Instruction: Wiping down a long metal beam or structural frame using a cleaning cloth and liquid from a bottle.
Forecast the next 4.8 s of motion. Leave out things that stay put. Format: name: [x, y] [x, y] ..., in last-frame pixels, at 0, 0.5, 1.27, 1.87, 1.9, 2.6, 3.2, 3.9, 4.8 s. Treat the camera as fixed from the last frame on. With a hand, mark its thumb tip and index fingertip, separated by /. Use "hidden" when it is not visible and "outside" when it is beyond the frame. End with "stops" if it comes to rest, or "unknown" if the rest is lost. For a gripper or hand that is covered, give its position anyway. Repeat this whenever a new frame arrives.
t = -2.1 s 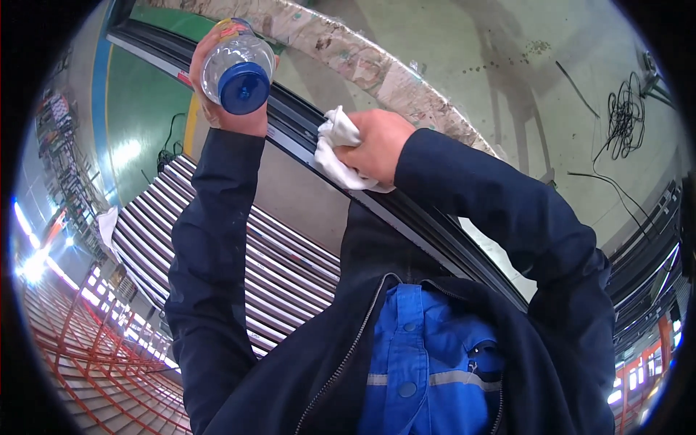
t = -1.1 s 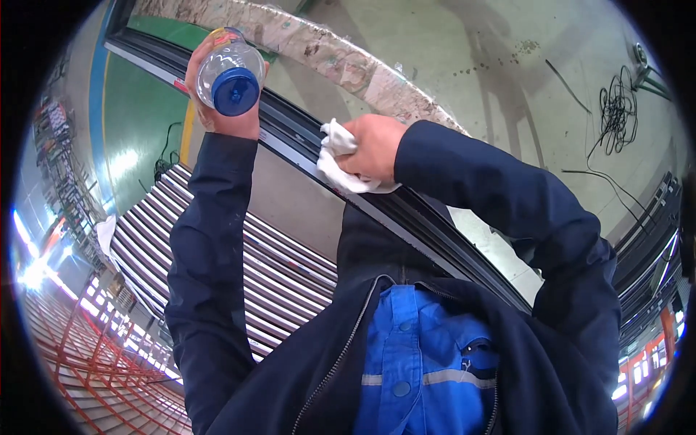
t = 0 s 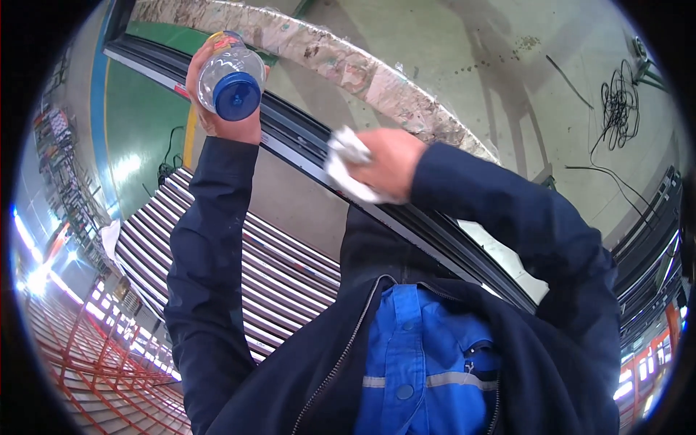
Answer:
clear plastic bottle with blue cap: [232, 72] [232, 74] [227, 72] [227, 76] [227, 75] [243, 59] [167, 202] [86, 238] [96, 254]
white cleaning cloth: [349, 165] [330, 157] [349, 147] [306, 132] [304, 130] [419, 136] [400, 159] [367, 163] [392, 165]
left hand: [270, 73]/[210, 49] [271, 74]/[212, 49] [270, 74]/[204, 47] [275, 77]/[209, 51] [274, 77]/[210, 50] [267, 57]/[224, 38] [209, 191]/[165, 188] [124, 228]/[107, 219] [130, 246]/[119, 246]
right hand: [351, 172]/[346, 159] [336, 164]/[331, 152] [370, 167]/[356, 137] [322, 147]/[318, 133] [323, 144]/[316, 130] [493, 117]/[451, 93] [494, 155]/[449, 121] [460, 149]/[397, 120] [485, 154]/[429, 116]

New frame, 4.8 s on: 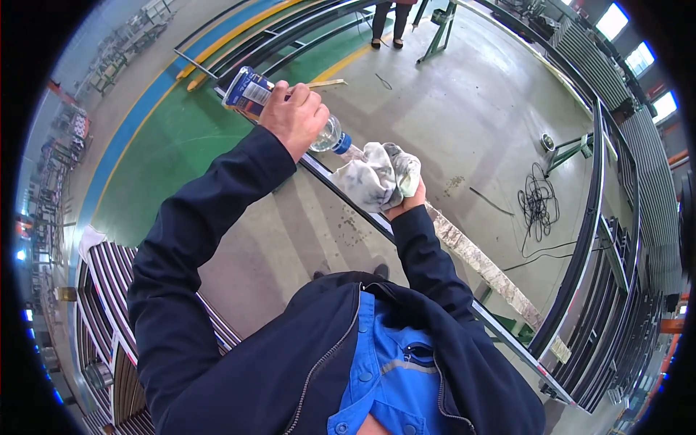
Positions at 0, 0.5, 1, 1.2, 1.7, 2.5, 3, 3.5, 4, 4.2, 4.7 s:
clear plastic bottle with blue cap: [286, 111] [288, 104] [290, 98] [298, 95] [304, 89] [306, 101] [308, 122] [306, 137] [306, 138] [310, 137] [311, 137]
white cleaning cloth: [376, 176] [374, 159] [372, 158] [368, 158] [363, 166] [364, 172] [408, 181] [369, 212] [362, 211] [338, 187] [344, 190]
left hand: [312, 118]/[318, 111] [317, 115]/[322, 110] [318, 106]/[323, 101] [327, 104]/[330, 98] [333, 97]/[336, 93] [324, 104]/[333, 97] [312, 137]/[314, 109] [307, 147]/[311, 123] [309, 147]/[311, 122] [310, 146]/[311, 122] [315, 147]/[313, 122]
right hand: [410, 163]/[390, 151] [406, 148]/[390, 138] [402, 148]/[388, 136] [396, 148]/[383, 138] [388, 154]/[374, 146] [387, 156]/[373, 151] [407, 173]/[406, 163] [370, 220]/[368, 211] [360, 211]/[360, 207] [341, 194]/[346, 192] [343, 192]/[347, 192]

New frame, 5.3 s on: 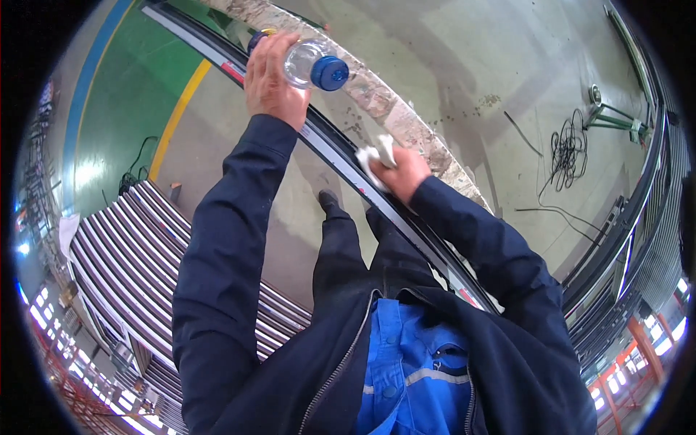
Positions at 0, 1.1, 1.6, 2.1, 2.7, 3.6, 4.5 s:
clear plastic bottle with blue cap: [298, 60] [287, 64] stops
white cleaning cloth: [376, 160] [381, 194] [386, 201] [385, 193] [392, 202] [362, 178] [364, 182]
left hand: [303, 72]/[299, 37] [295, 64]/[279, 38] [264, 53]/[272, 39] [284, 59]/[276, 38] [305, 80]/[278, 39] [308, 76]/[285, 38] [303, 78]/[280, 39]
right hand: [371, 165]/[377, 160] [381, 201]/[372, 211] [388, 209]/[378, 217] [384, 197]/[366, 191] [390, 204]/[375, 198] [368, 184]/[354, 177] [370, 189]/[357, 179]

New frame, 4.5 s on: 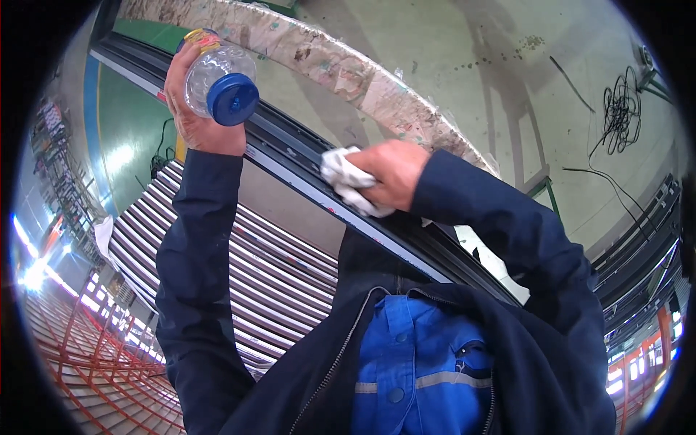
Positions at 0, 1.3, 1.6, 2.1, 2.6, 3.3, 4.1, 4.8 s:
white cleaning cloth: [350, 179] [354, 180] [328, 163] [314, 153] [380, 199] [330, 163] [342, 174] [355, 184]
right hand: [356, 189]/[342, 177] [352, 186]/[337, 176] [322, 166]/[308, 156] [319, 159]/[304, 148] [378, 220]/[369, 195] [330, 178]/[330, 164] [362, 201]/[347, 184] [363, 199]/[351, 184]

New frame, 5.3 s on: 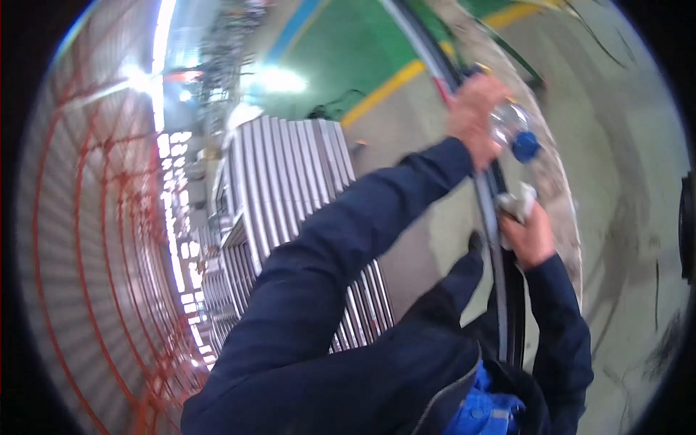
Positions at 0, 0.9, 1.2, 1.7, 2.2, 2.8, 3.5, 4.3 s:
clear plastic bottle with blue cap: [501, 113] [480, 104] [478, 104] [480, 104] [487, 109] [482, 108] [483, 106] [487, 108]
white cleaning cloth: [517, 207] [513, 274] [514, 272] [498, 233] [495, 219] [524, 199] [517, 258] [522, 214]
left hand: [502, 132]/[506, 94] [489, 120]/[489, 82] [487, 121]/[484, 79] [490, 123]/[485, 79] [496, 122]/[494, 83] stops
right hand: [500, 216]/[500, 204] [512, 287]/[498, 255] [513, 284]/[499, 252] [497, 249]/[501, 238] [499, 238]/[505, 228] [526, 230]/[536, 191] [513, 292]/[515, 292] [514, 246]/[499, 231]

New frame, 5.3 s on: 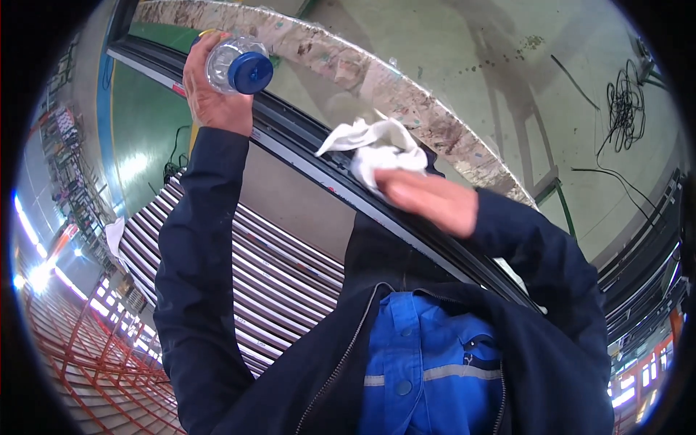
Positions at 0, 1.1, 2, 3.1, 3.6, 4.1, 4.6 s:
white cleaning cloth: [380, 150] [369, 152] [354, 147] [353, 135] [396, 158] [353, 123] [362, 124]
right hand: [387, 184]/[370, 181] [400, 151]/[366, 175] [356, 177]/[350, 168] [360, 173]/[360, 168] [407, 200]/[409, 192] [359, 136]/[369, 135] [370, 139]/[380, 139]

